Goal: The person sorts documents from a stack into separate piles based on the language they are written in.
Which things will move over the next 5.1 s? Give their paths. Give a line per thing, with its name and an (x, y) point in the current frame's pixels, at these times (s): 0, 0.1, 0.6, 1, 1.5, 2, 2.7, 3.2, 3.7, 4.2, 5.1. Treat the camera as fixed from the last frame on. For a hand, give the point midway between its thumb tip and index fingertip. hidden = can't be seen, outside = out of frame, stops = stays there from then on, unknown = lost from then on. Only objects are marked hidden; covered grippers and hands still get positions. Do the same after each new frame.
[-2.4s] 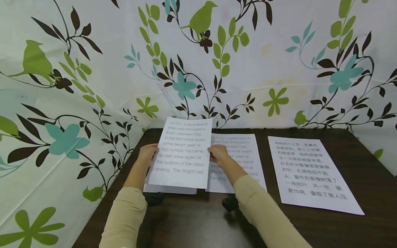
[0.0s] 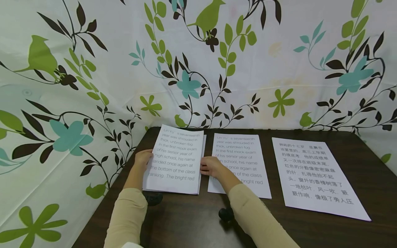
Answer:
left hand: (148, 154) (150, 154) (150, 153) (149, 152) (151, 149) (156, 146) (165, 145) (174, 145) (182, 144) (192, 147) (206, 154)
right hand: (198, 162) (199, 162) (199, 162) (199, 162) (205, 158) (210, 155) (227, 150) (238, 148) (245, 147) (255, 148) (265, 155)

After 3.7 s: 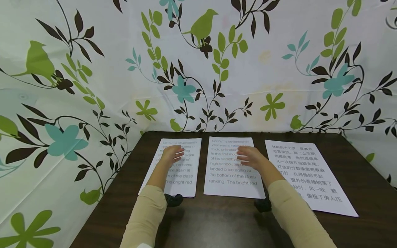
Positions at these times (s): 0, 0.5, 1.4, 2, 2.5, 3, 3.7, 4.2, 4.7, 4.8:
white sheet with English text: (233, 165) (233, 165) (233, 165) (233, 164) (233, 164) (233, 165) (229, 160) (222, 155) (213, 153) (211, 152)
left hand: (178, 147) (188, 150) (202, 157) (205, 157) (207, 161) (208, 164) (202, 160) (195, 155) (185, 154) (183, 154)
right hand: (239, 149) (248, 149) (258, 156) (260, 158) (255, 159) (255, 163) (254, 159) (248, 154) (237, 152) (235, 151)

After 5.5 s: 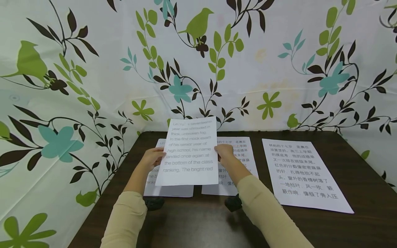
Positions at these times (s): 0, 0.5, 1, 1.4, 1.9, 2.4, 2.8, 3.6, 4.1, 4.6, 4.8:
white sheet with English text: (190, 151) (178, 153) (172, 153) (169, 155) (167, 158) (168, 161) (169, 164) stops
left hand: (162, 152) (151, 154) (144, 155) (141, 156) (139, 157) (141, 159) (144, 159) (142, 159) (142, 158) (142, 156) (145, 154)
right hand: (214, 150) (202, 150) (195, 151) (193, 153) (190, 155) (190, 158) (191, 160) (190, 165) (192, 164) (194, 163) (195, 161)

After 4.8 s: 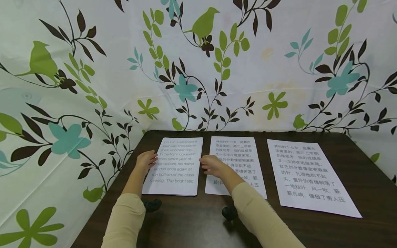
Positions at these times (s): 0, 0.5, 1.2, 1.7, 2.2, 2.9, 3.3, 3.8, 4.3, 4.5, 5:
left hand: (150, 153) (157, 151) (173, 149) (190, 150) (197, 150) (205, 155) (206, 156) (204, 156) (207, 159) stops
right hand: (199, 161) (207, 156) (225, 151) (233, 151) (241, 151) (257, 154) (259, 156) (260, 157) (257, 162) (256, 163) (256, 167)

